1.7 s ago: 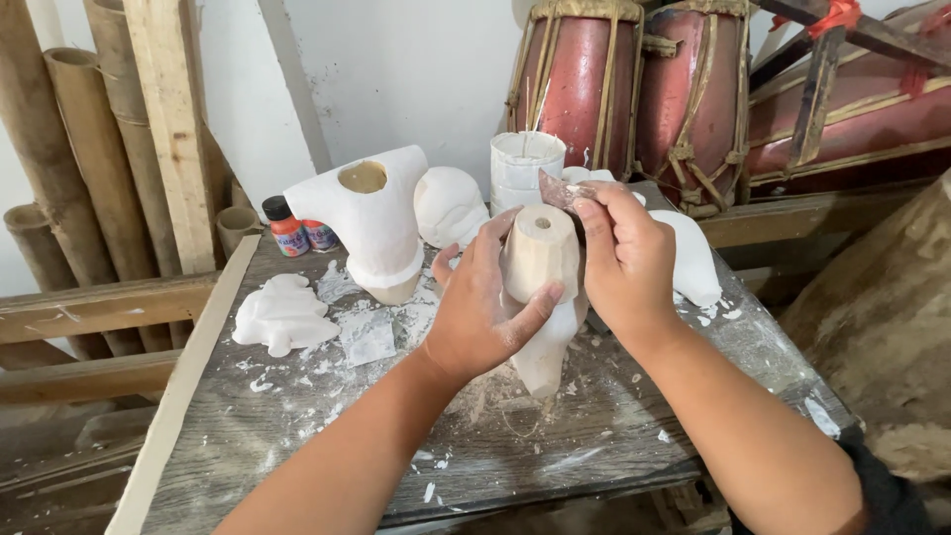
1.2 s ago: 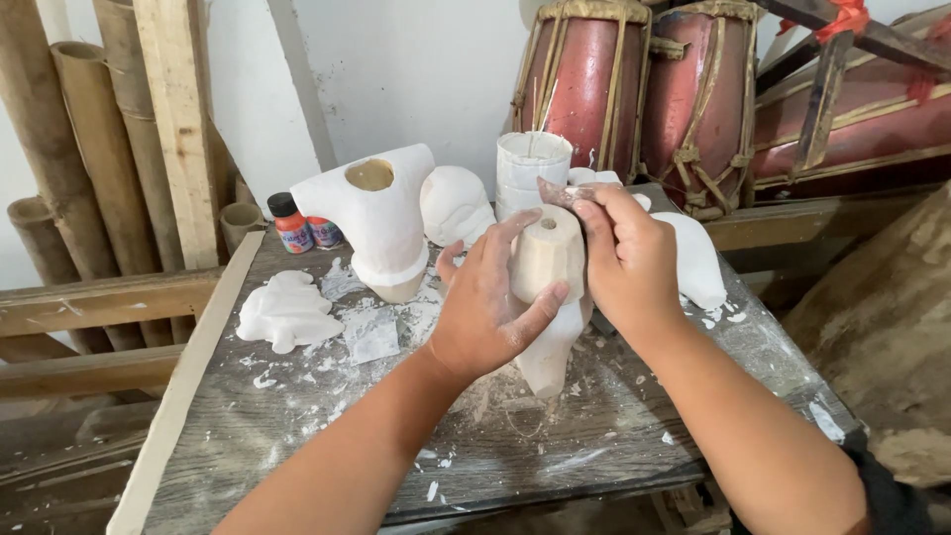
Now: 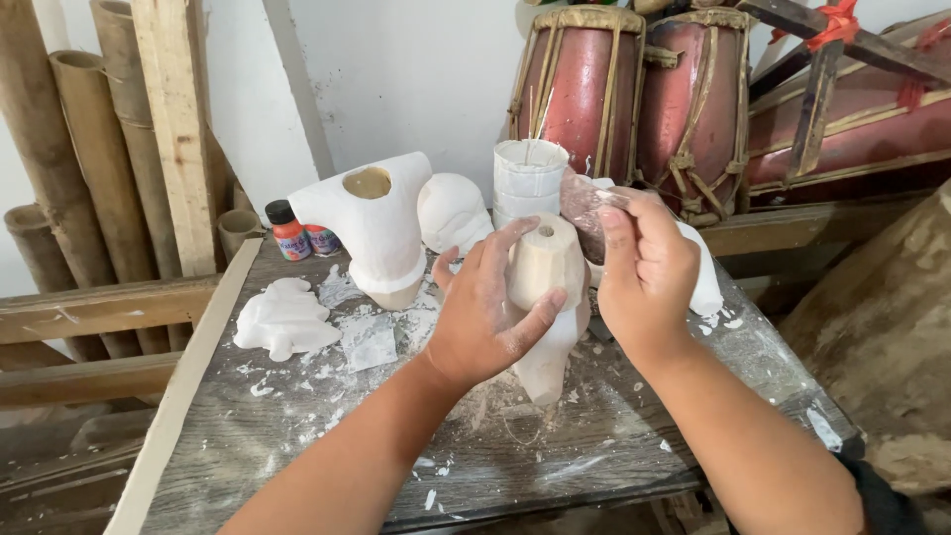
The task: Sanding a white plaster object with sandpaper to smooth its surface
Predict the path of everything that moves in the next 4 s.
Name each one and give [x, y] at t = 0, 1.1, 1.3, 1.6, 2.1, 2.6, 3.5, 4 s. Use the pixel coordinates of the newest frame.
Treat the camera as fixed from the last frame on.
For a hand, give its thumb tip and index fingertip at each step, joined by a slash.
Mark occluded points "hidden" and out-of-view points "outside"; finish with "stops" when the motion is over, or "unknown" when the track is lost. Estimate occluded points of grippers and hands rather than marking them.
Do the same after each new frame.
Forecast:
piece of brown sandpaper: [584, 205] [573, 200] [571, 199] [584, 207] [560, 200] [575, 208] [578, 208] [569, 200]
right hand: [615, 200]/[598, 204] [592, 201]/[590, 200] [595, 200]/[586, 202] [614, 201]/[607, 208] [581, 210]/[575, 214] [601, 202]/[591, 206] [606, 200]/[599, 200] [592, 202]/[587, 203]

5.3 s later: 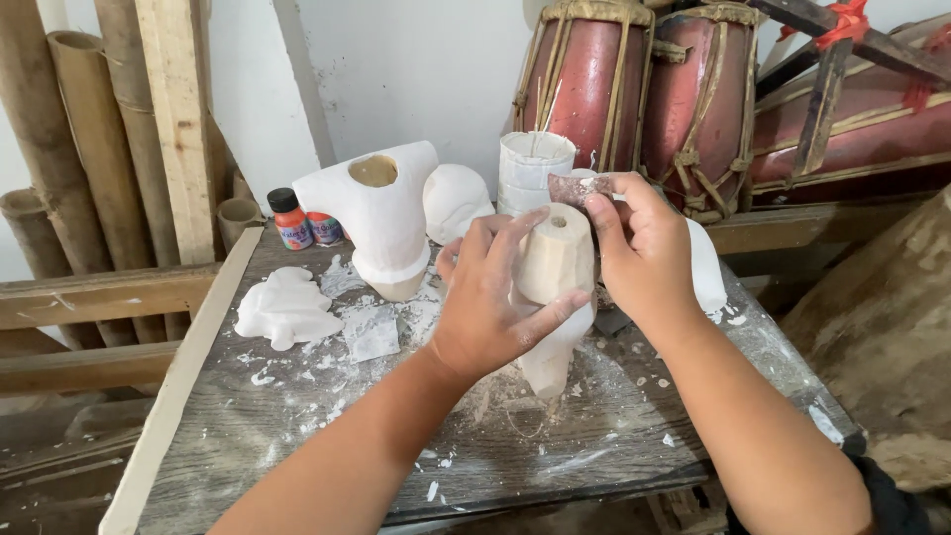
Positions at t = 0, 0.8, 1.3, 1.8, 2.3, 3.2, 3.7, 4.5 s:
white puppet torso with bare wooden base: [554, 305] [537, 288] [537, 290] [538, 292] [541, 291] [539, 223] [534, 203] [536, 259]
piece of brown sandpaper: [574, 190] [607, 203] [617, 202] [619, 200] [611, 205] [610, 192] [610, 185] hidden
left hand: [578, 303]/[538, 209] [566, 282]/[526, 206] [550, 275]/[530, 211] [575, 309]/[524, 222] [583, 314]/[541, 227] [571, 304]/[602, 309] [577, 322]/[483, 208] [550, 324]/[518, 232]
right hand: [589, 193]/[583, 190] [608, 176]/[605, 200] [625, 175]/[623, 204] [628, 175]/[631, 213] [617, 179]/[632, 150] [579, 217]/[537, 224] [530, 253]/[578, 183] [635, 228]/[519, 224]

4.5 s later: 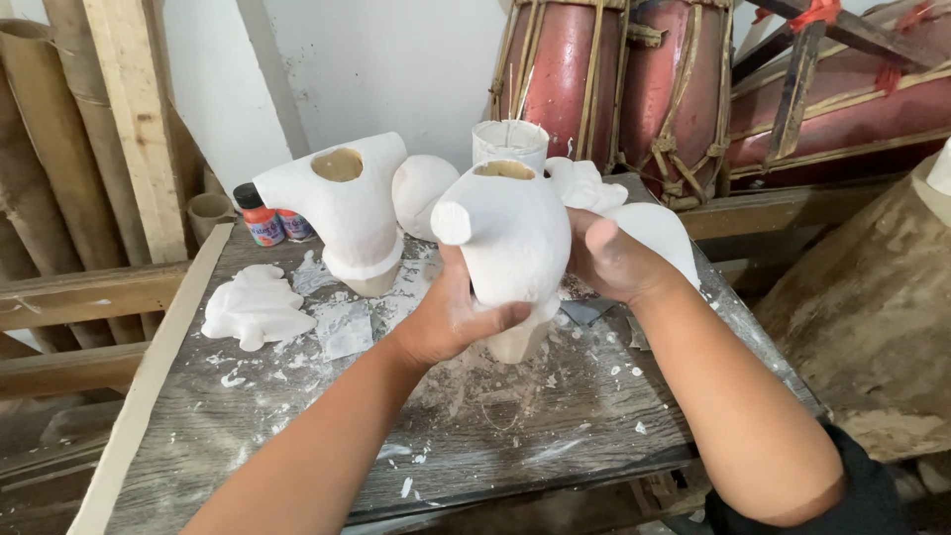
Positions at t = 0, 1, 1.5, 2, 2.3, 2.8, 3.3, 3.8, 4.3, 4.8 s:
white puppet torso with bare wooden base: [513, 250] [482, 211] [477, 211] [479, 251] [495, 277] [496, 277] [500, 279] [499, 281] [519, 264] [509, 262]
white puppet torso with whitewashed base: [654, 238] [654, 238] [654, 238] [654, 238] [654, 238] [654, 238] [654, 238] [625, 229] [631, 179] [663, 144]
piece of brown sandpaper: hidden hidden hidden [503, 207] [554, 182] [639, 139] [621, 192] [630, 195] [645, 133] [708, 102]
left hand: [526, 315]/[494, 222] [474, 277]/[443, 208] [466, 248]/[415, 218] [513, 251]/[437, 226] [474, 245]/[439, 205] [468, 250]/[441, 206] [466, 250]/[432, 202] [466, 253]/[429, 200] [500, 259]/[488, 224] [511, 253]/[445, 224]
right hand: [606, 217]/[494, 215] [449, 260]/[512, 204] [454, 263]/[518, 186] [501, 309]/[492, 215] [498, 328]/[522, 193] [620, 209]/[621, 149] [614, 271]/[578, 211] [613, 277]/[584, 215] [604, 238]/[637, 151] [607, 190]/[689, 113]

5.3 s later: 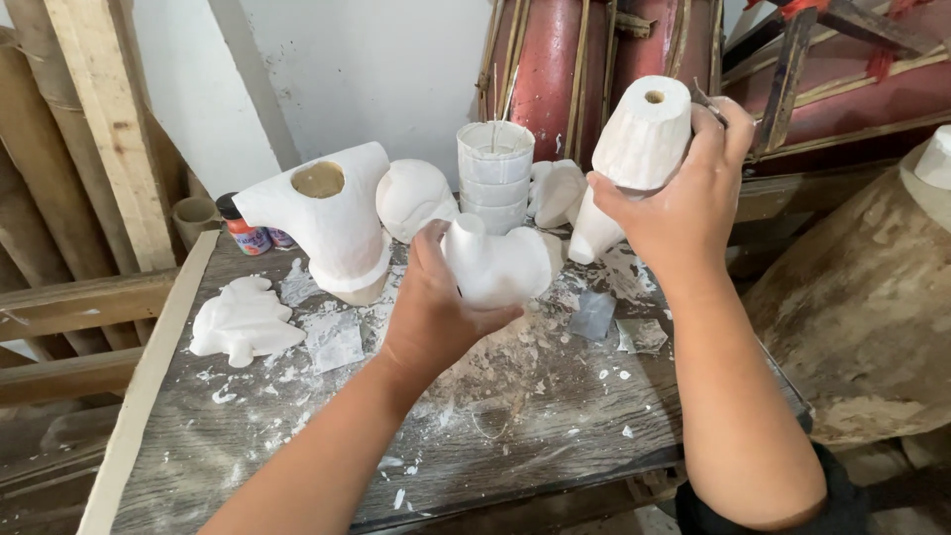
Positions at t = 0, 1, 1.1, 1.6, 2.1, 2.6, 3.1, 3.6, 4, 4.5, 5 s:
white puppet torso with bare wooden base: [493, 267] [554, 245] [555, 259] [582, 240] stops
white puppet torso with whitewashed base: [630, 175] [746, 137] [740, 134] [540, 236] [439, 312] [438, 318] [423, 305] [415, 308] [411, 315] [422, 301] [424, 300]
piece of brown sandpaper: [707, 101] [784, 119] [766, 118] [597, 167] [491, 198] [523, 210] [503, 236] [500, 237] [517, 228] [487, 240] [497, 215]
left hand: [517, 315]/[445, 222] [584, 250]/[500, 228] [557, 250]/[502, 224] [516, 342]/[422, 203] [503, 323]/[426, 210] [484, 331]/[453, 226] [413, 300]/[413, 215] [482, 306]/[432, 238] [487, 305]/[457, 237] [504, 312]/[456, 236] [504, 308]/[457, 233]
right hand: [596, 180]/[686, 110] [597, 203]/[755, 136] [591, 202]/[742, 130] [507, 276]/[551, 163] [512, 269]/[488, 196] [528, 222]/[580, 161] [497, 250]/[497, 232] [501, 242]/[490, 216] [531, 217]/[520, 206] [505, 279]/[479, 261] [496, 263]/[470, 266]

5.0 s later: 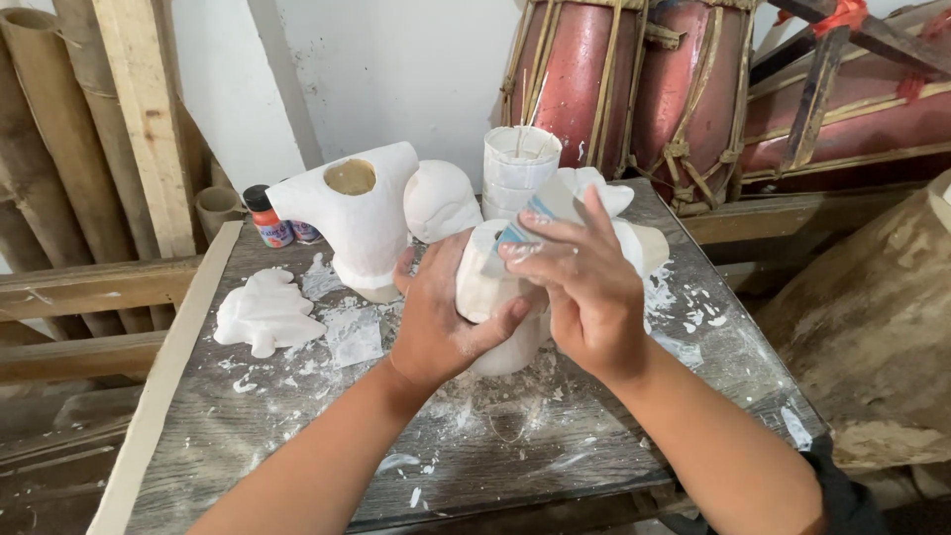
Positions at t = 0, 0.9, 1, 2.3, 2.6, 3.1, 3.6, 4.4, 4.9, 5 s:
piece of brown sandpaper: [538, 218] [531, 209] [531, 221] [520, 234] [516, 230] [515, 220] [533, 202] [559, 227] [531, 220] [529, 217]
left hand: [533, 310]/[488, 234] [534, 320]/[488, 242] [534, 322]/[491, 243] [539, 327]/[493, 252] [543, 335]/[496, 251] [549, 336]/[494, 255] [552, 340]/[503, 253] [534, 314]/[485, 231] [566, 359]/[496, 233] [560, 346]/[494, 233]
right hand: [534, 265]/[508, 266] [550, 234]/[526, 240] [543, 252]/[516, 260] [527, 271]/[503, 276] [521, 267]/[503, 274] [549, 252]/[517, 269] [566, 214]/[531, 232] [557, 207]/[548, 195] [545, 263]/[520, 225] [546, 258]/[518, 220]

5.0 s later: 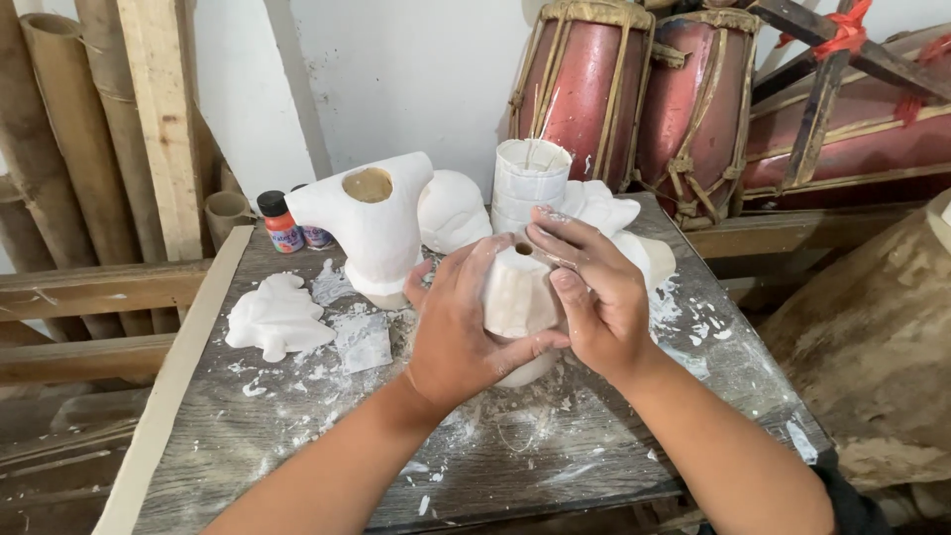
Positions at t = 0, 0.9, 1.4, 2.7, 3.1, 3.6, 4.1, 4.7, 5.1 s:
piece of brown sandpaper: [544, 227] [548, 227] [536, 261] [533, 262] [543, 228] [534, 244] [533, 260] [533, 260] [538, 234]
left hand: [571, 354]/[508, 243] [550, 323]/[501, 234] [549, 347]/[487, 233] [553, 349]/[483, 229] [556, 338]/[479, 226] [555, 338]/[480, 231] [555, 346]/[484, 234] [555, 343]/[482, 234] [552, 340]/[477, 229]
right hand: [560, 267]/[533, 230] [566, 261]/[533, 247] [566, 285]/[531, 288] [556, 280]/[524, 282] [566, 246]/[535, 244] [561, 259]/[525, 271] [556, 287]/[522, 293] [561, 288]/[524, 298] [561, 255]/[544, 287]

